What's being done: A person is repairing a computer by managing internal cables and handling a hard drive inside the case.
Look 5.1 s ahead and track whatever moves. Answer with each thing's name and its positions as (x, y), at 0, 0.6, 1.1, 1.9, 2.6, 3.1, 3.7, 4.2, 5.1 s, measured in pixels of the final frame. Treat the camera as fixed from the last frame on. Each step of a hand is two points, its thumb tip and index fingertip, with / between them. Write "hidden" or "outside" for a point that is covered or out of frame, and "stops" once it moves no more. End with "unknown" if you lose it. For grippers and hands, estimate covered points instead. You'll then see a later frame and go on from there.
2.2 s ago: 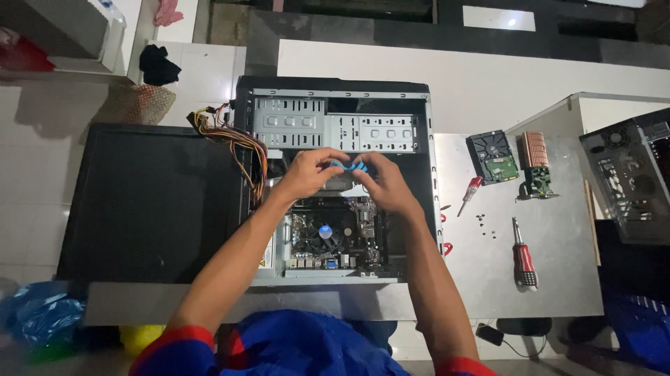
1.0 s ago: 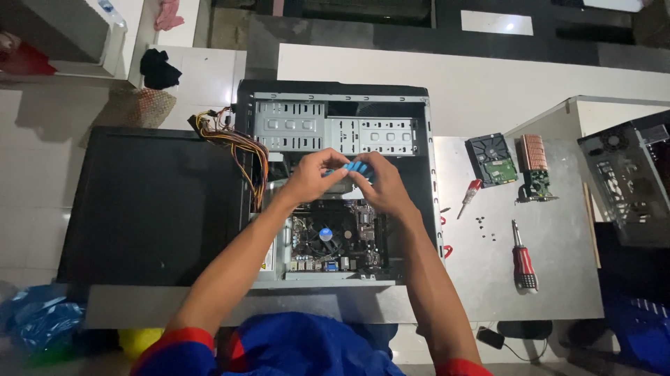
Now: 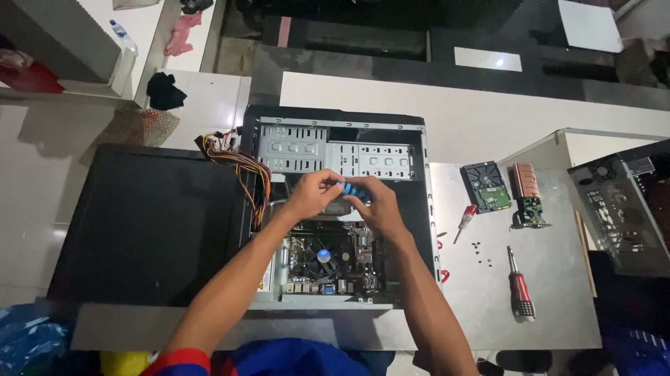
blue coiled cable: (351, 189) (359, 200) (344, 194) (344, 203) (347, 192) (348, 201) (344, 197) (344, 188) (343, 187)
left hand: (340, 187)/(343, 182) (353, 199)/(358, 196) (342, 193)/(344, 188) (350, 207)/(354, 199) (345, 194)/(346, 187) (352, 205)/(354, 198) (353, 203)/(352, 193) (346, 190)/(345, 183) (343, 184)/(344, 181)
right hand: (342, 196)/(346, 181) (352, 200)/(356, 206) (344, 203)/(348, 189) (352, 205)/(361, 201) (344, 197)/(348, 187) (355, 196)/(358, 214) (354, 184)/(353, 196) (349, 192)/(352, 184) (346, 195)/(348, 184)

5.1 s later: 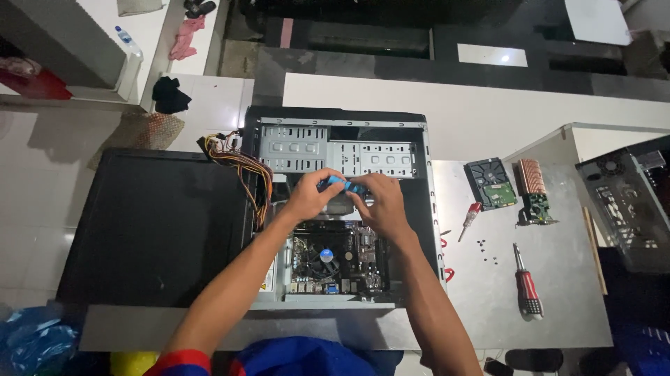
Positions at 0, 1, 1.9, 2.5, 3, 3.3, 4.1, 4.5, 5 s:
left hand: (344, 182)/(345, 179) (347, 189)/(352, 182) (348, 193)/(352, 185) (348, 196)/(352, 187) (347, 190)/(347, 180) (347, 197)/(351, 186) (346, 186)/(346, 177) (342, 194)/(346, 185) (348, 192)/(353, 180)
right hand: (348, 193)/(350, 182) (349, 188)/(351, 190) (351, 194)/(354, 196) (349, 191)/(351, 196) (349, 193)/(354, 183) (354, 195)/(362, 205) (348, 192)/(352, 184) (350, 192)/(351, 182) (353, 183)/(357, 192)

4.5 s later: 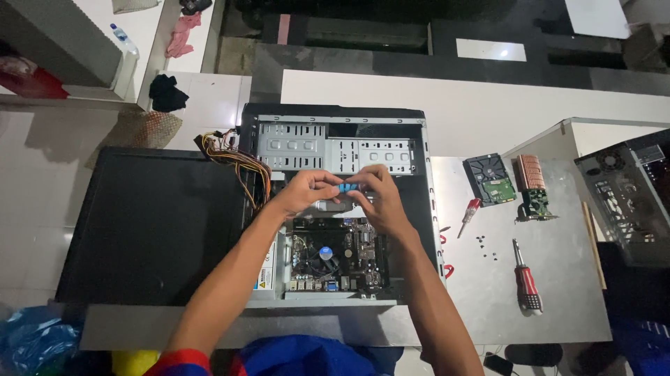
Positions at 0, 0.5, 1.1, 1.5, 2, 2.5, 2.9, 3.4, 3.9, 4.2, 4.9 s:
blue coiled cable: (347, 187) (342, 188) (347, 190) (344, 190) (340, 193) (349, 190) (348, 188) (342, 194) (341, 190) (337, 187) (337, 196)
left hand: (341, 192)/(345, 182) (347, 189)/(351, 178) (350, 195)/(351, 185) (348, 194)/(352, 184) (346, 194)/(348, 185) (342, 189)/(348, 191) (345, 197)/(348, 195) (349, 206)/(348, 189) (344, 196)/(347, 188) (342, 190)/(345, 185) (347, 203)/(347, 194)
right hand: (349, 190)/(349, 180) (352, 181)/(356, 190) (354, 180)/(357, 207) (352, 183)/(356, 204) (348, 185)/(352, 184) (351, 195)/(347, 181) (348, 192)/(347, 182) (349, 190)/(356, 201) (341, 191)/(359, 170) (343, 193)/(343, 177) (346, 191)/(348, 201)

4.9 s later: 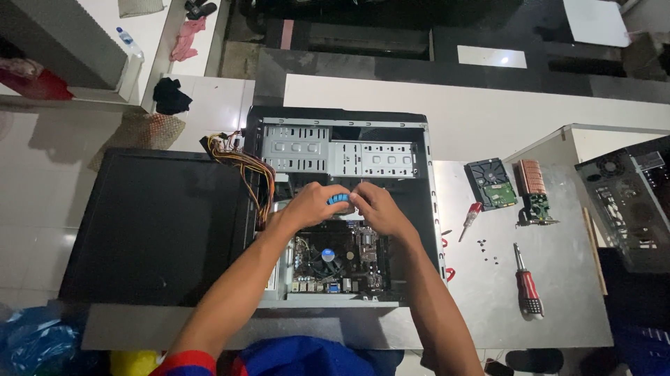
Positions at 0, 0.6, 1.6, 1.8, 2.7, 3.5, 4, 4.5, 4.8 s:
blue coiled cable: (340, 198) (344, 194) (345, 192) (345, 194) (343, 198) (345, 194) (342, 198) (349, 189) (351, 188)
left hand: (350, 205)/(350, 196) (345, 196)/(343, 204) (346, 193)/(347, 197) (341, 195)/(343, 206) (350, 198)/(349, 190) (342, 195)/(342, 210) (346, 197)/(349, 200) (346, 193)/(351, 192) (348, 190)/(356, 200)
right hand: (349, 193)/(351, 203) (352, 202)/(344, 185) (348, 194)/(356, 178) (349, 202)/(354, 181) (352, 191)/(359, 184) (349, 197)/(348, 189) (350, 205)/(354, 196) (362, 188)/(354, 182) (358, 193)/(355, 179)

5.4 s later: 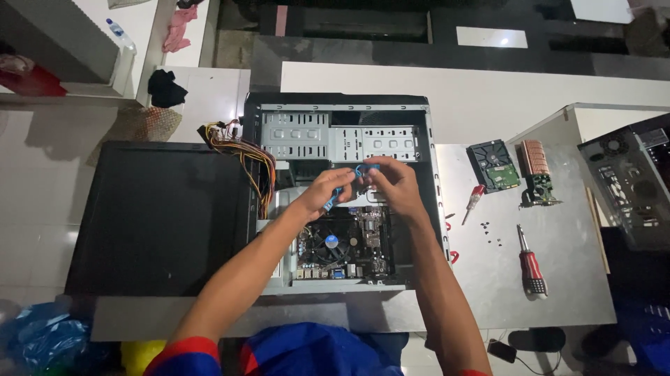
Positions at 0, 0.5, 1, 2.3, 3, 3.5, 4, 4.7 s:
blue coiled cable: (355, 173) (351, 175) (350, 185) (367, 196) (366, 193) (366, 193) (369, 204) (371, 210)
left hand: (353, 174)/(360, 174) (353, 178)/(358, 168) (354, 175)/(366, 178) (372, 172)/(356, 179) (375, 173)/(357, 181) (376, 172)/(360, 184) (375, 196)/(358, 213) (374, 224)/(366, 235)
right hand: (367, 173)/(363, 161) (358, 176)/(361, 170) (359, 179)/(360, 173) (366, 204)/(370, 199) (366, 201)/(370, 198) (363, 196)/(371, 194) (357, 218)/(366, 207) (365, 241)/(368, 226)

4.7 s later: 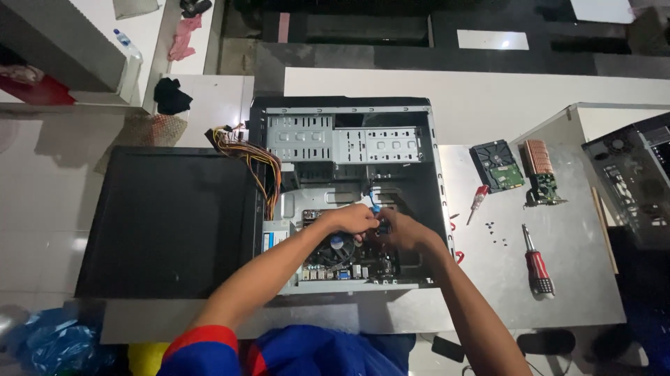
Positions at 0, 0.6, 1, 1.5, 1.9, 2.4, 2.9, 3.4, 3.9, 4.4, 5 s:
blue coiled cable: (376, 209) (395, 211) (390, 208) (382, 209) (380, 206) (379, 212) stops
left hand: (379, 223)/(371, 234) (389, 214)/(397, 209) (387, 214)/(390, 210) (382, 217)/(385, 206) (383, 209)/(384, 202) (377, 198)/(380, 194) (347, 165)/(354, 160) stops
right hand: (370, 239)/(373, 224) (401, 218)/(399, 205) (406, 212)/(401, 199) (402, 212)/(400, 216) (408, 212)/(412, 219) (399, 213)/(398, 217) (404, 214)/(408, 216) (402, 212)/(407, 220) (404, 211)/(410, 220) (399, 213)/(401, 222) (397, 213)/(397, 222)

